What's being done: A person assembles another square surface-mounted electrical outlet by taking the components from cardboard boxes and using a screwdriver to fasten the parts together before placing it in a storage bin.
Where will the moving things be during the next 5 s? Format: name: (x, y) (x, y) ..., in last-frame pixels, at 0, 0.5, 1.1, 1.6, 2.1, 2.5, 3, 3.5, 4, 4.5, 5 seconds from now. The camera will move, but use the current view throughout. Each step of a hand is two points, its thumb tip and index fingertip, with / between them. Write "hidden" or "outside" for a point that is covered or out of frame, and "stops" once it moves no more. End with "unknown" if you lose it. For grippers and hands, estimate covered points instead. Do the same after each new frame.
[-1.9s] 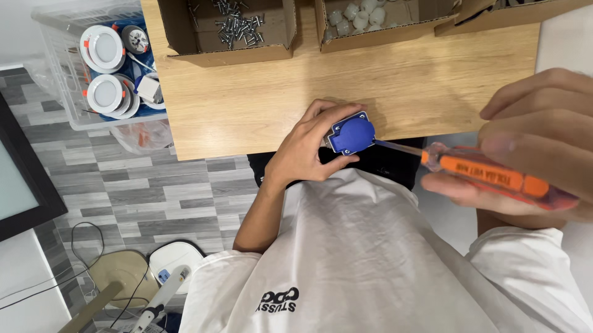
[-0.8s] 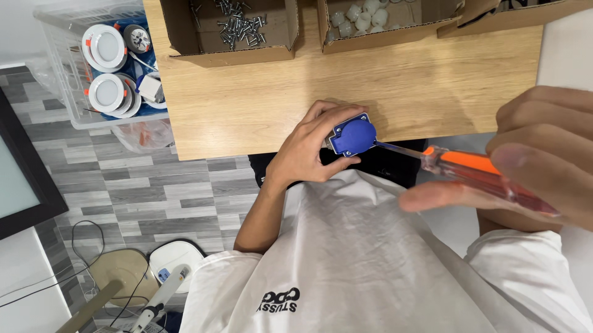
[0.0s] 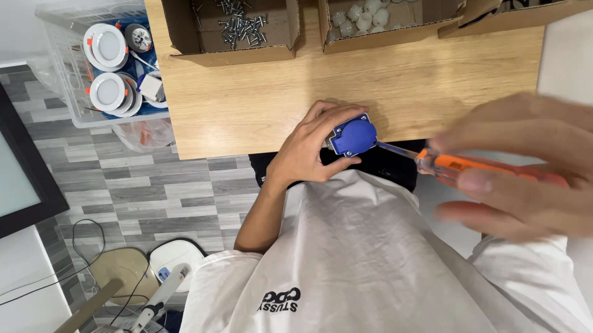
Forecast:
orange-handled screwdriver: (463, 170) (459, 178) (456, 169) (449, 164) (443, 174) (470, 174) (472, 80) (396, 88) (386, 83) (381, 84) (381, 84)
assembled blue and white outlet: (353, 136) (353, 136) (354, 137) (355, 137) (355, 137) (356, 139) (355, 138) (357, 138) (370, 138) stops
left hand: (364, 160)/(362, 112) (365, 161)/(362, 112) (365, 161)/(362, 112) (367, 161)/(363, 113) (369, 161)/(364, 113) (369, 159)/(367, 116) (371, 165)/(357, 106) (370, 155)/(357, 112) (362, 156)/(362, 126) (358, 161)/(353, 102) (363, 167)/(363, 119)
right hand: (460, 199)/(443, 151) (443, 201)/(434, 169) (471, 182)/(448, 162) (419, 178)/(462, 157) (459, 181)/(442, 148) (443, 203)/(450, 173) (514, 78)/(555, 53) (417, 101)/(444, 89) (418, 132)/(420, 92) (378, 165)/(392, 107) (374, 171)/(391, 108)

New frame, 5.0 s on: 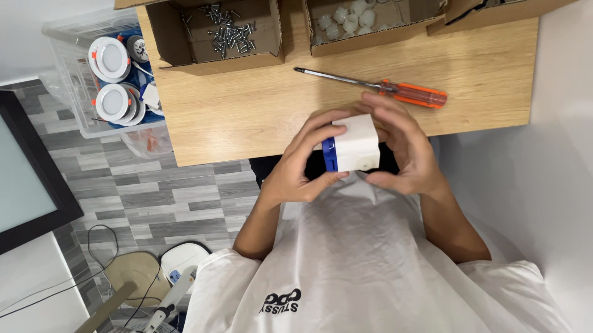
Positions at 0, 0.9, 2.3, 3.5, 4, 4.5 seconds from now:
assembled blue and white outlet: (352, 144) (349, 144) (243, 152) hidden hidden hidden
left hand: (349, 171)/(346, 124) (344, 167)/(346, 134) (262, 172)/(226, 129) outside unknown
right hand: (362, 175)/(374, 111) (376, 165)/(370, 104) (326, 154)/(322, 134) (329, 147)/(320, 138) (330, 144)/(321, 136) (345, 144)/(343, 134)

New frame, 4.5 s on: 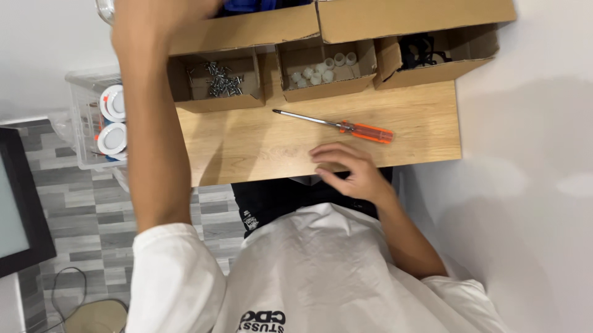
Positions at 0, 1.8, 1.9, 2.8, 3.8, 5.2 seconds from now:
black rubber gasket: hidden hidden hidden (443, 71) (327, 153) (328, 145)
left hand: outside (348, 170)/(327, 130) (345, 167)/(331, 134) (327, 168)/(310, 134) (322, 168)/(327, 167) (324, 151)/(325, 150)

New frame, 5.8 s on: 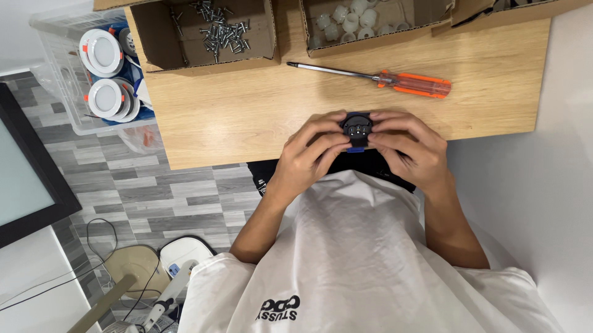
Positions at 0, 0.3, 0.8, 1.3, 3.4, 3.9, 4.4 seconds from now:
blue socket cover with black core: (357, 130) (356, 131) (356, 131) (356, 134) (325, 118) (324, 113) (314, 117)
black rubber gasket: (357, 128) (356, 130) (356, 132) (356, 135) (325, 122) (323, 118) (313, 121)
left hand: (350, 139)/(352, 137) (343, 142)/(349, 144) (345, 148)/(348, 148) (361, 153)/(338, 145) (336, 144)/(324, 96) (331, 141)/(319, 93) (304, 136)/(306, 100)

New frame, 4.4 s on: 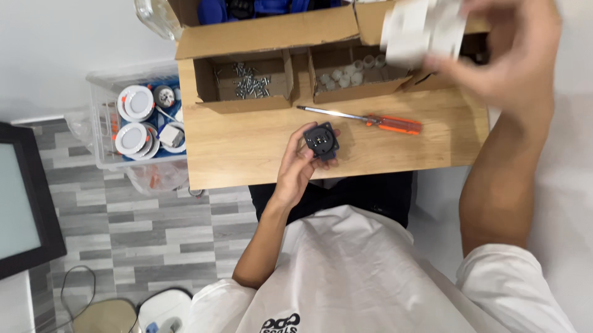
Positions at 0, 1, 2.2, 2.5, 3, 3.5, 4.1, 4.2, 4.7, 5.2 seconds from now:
blue socket cover with black core: (321, 142) (296, 156) (295, 151) (298, 150) (336, 153) (338, 153) stops
black rubber gasket: (321, 142) (298, 156) (297, 151) (299, 150) hidden hidden hidden hidden hidden hidden
white square outlet housing: (423, 32) (343, 157) (336, 152) (336, 152) (341, 146) (341, 148) (338, 148) (338, 147) (332, 149) (337, 153)
left hand: (314, 152)/(316, 126) (289, 168)/(285, 144) (293, 168)/(282, 134) (313, 181)/(288, 130) (350, 167)/(338, 135) (357, 161)/(343, 134) (346, 158)/(345, 134) (344, 156)/(345, 134) (343, 155)/(343, 138) (344, 162)/(342, 141)
right hand: (425, 85)/(463, 35) (353, 161)/(334, 154) (339, 171)/(333, 131) (338, 169)/(336, 132) (337, 172)/(337, 133) (340, 171)/(338, 133) (341, 173)/(341, 131) (349, 163)/(343, 132) (346, 152)/(339, 135) (349, 79)/(349, 72)

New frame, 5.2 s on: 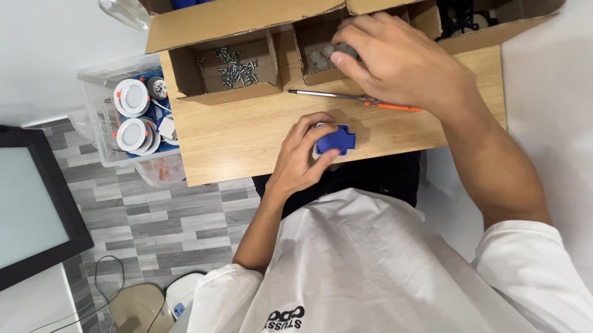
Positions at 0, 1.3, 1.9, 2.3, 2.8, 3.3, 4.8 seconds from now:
blue socket cover with black core: (335, 140) (333, 142) (333, 142) (328, 146) (330, 152) (332, 162) (334, 164)
white plastic cable gland: hidden (373, 98) (369, 137) (359, 143) (355, 150) (359, 152) hidden
left hand: (339, 151)/(336, 128) (345, 156)/(339, 134) (346, 156)/(341, 134) (345, 162)/(336, 138) (345, 167)/(336, 147) (344, 171)/(342, 160) (344, 175)/(344, 163)
right hand: (336, 60)/(338, 49) (366, 100)/(367, 91) (364, 145)/(368, 131) (357, 149)/(357, 137) (354, 153)/(354, 142) (359, 152)/(356, 149) (363, 160)/(359, 154)

